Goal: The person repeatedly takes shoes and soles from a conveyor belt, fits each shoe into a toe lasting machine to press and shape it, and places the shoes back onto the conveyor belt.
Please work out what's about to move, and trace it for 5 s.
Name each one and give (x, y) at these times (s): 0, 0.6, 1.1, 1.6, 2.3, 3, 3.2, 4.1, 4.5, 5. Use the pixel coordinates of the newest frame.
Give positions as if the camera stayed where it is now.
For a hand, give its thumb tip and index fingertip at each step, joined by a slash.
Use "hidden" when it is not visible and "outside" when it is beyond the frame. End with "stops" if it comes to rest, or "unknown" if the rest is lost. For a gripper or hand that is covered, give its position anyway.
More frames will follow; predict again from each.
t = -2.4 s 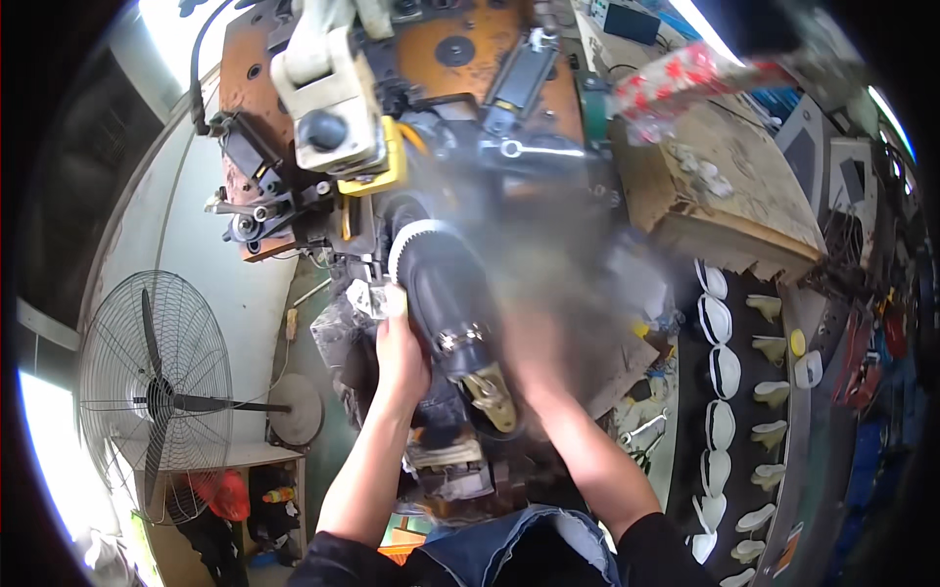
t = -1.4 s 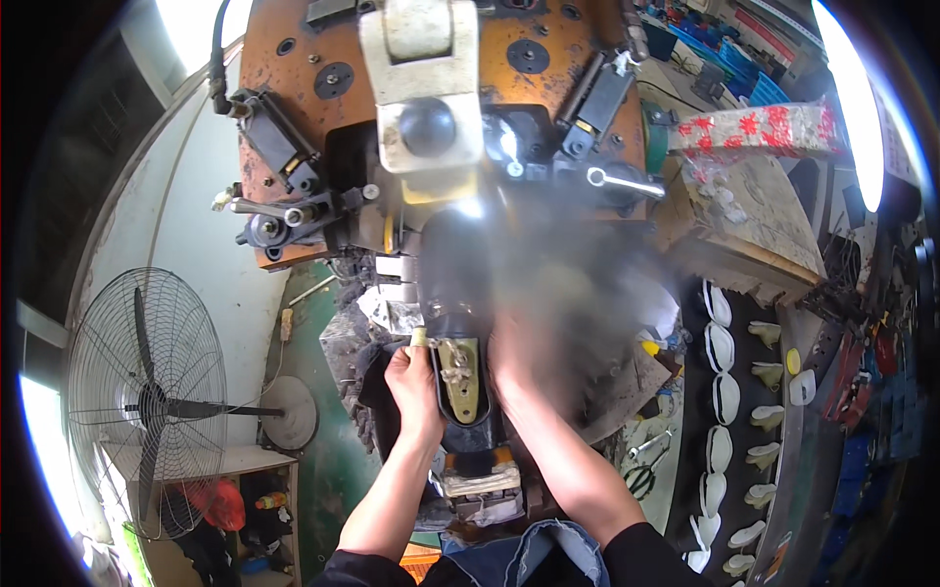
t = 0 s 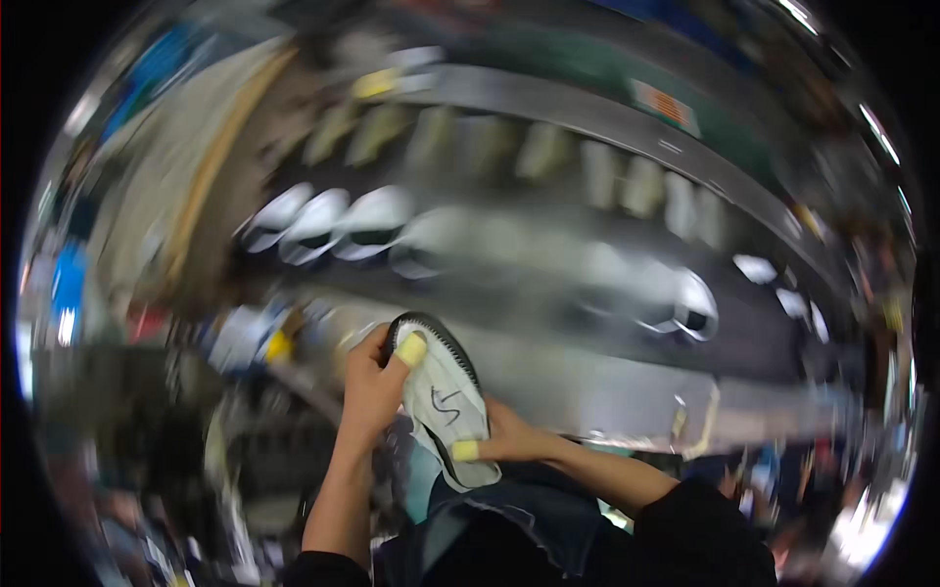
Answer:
black buckled loafer on a last: (441, 404) (749, 237) (749, 237) (749, 237) hidden hidden hidden hidden hidden hidden
olive green shoe last: (711, 220) (740, 221) (720, 240) (536, 303) (251, 580) (256, 574) (261, 571) (311, 517) outside (541, 367)
black shoe upper with white lining: (690, 304) (721, 312) (745, 245) (497, 283) (221, 573) (222, 564) (224, 561) (246, 522) outside (543, 356)
left hand: (418, 342)/(421, 338) (725, 254)/(717, 233) (667, 255)/(668, 245) (417, 246)/(427, 245) (193, 578)/(198, 561) (237, 585)/(238, 581) (238, 584)/(241, 582) (393, 555)/(381, 555) outside (558, 307)/(551, 292)
right hand: (460, 455)/(447, 395) (681, 378)/(682, 375) (739, 294)/(733, 296) (564, 317)/(550, 312) (225, 531)/(233, 533) (212, 554)/(219, 559) (214, 555)/(222, 559) (259, 448)/(261, 433) (284, 569)/(269, 562) (560, 388)/(563, 344)

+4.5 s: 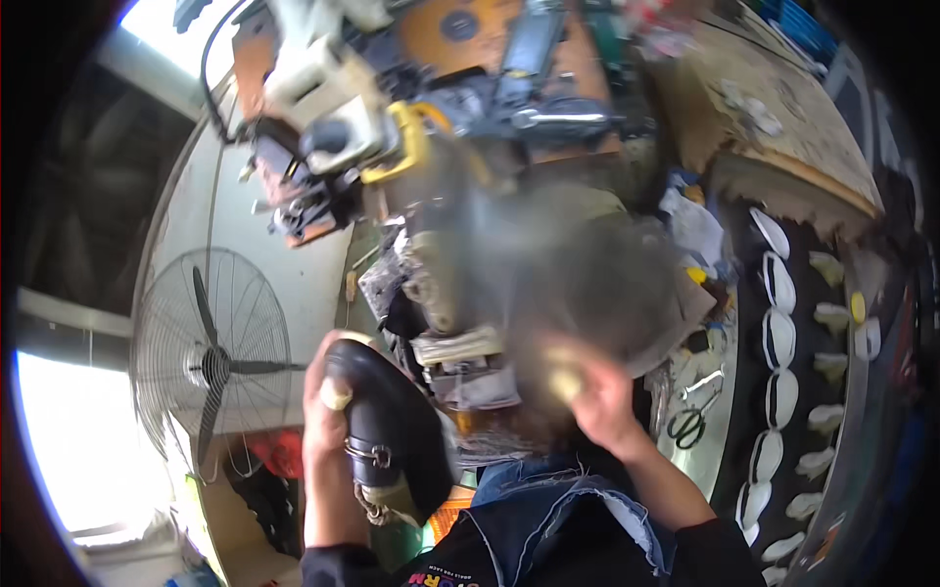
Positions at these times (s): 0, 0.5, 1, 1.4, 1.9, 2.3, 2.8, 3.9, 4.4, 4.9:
olive green shoe last: (385, 484) (738, 548) outside stops
black shoe upper with white lining: (391, 423) (745, 547) outside stops
olive green shoe last: outside outside outside outside (761, 552) (730, 441) (471, 300) (443, 291) (443, 291) (561, 422)
black shoe upper with white lining: outside outside outside outside (773, 543) (762, 400) (436, 225) (413, 213) (413, 213) (569, 416)
left hand: (366, 379)/(392, 345) (773, 546)/(775, 535) outside outside (805, 503)/(797, 503) (770, 312)/(761, 322) (406, 244)/(432, 246) (380, 292)/(386, 294) (451, 390)/(433, 379) (590, 349)/(573, 313)
right hand: (559, 382)/(553, 349) (710, 559)/(726, 545) outside outside (736, 582)/(738, 573) (762, 408)/(753, 414) (505, 225)/(498, 244) (581, 244)/(588, 251) (621, 275)/(624, 278) (598, 448)/(599, 386)

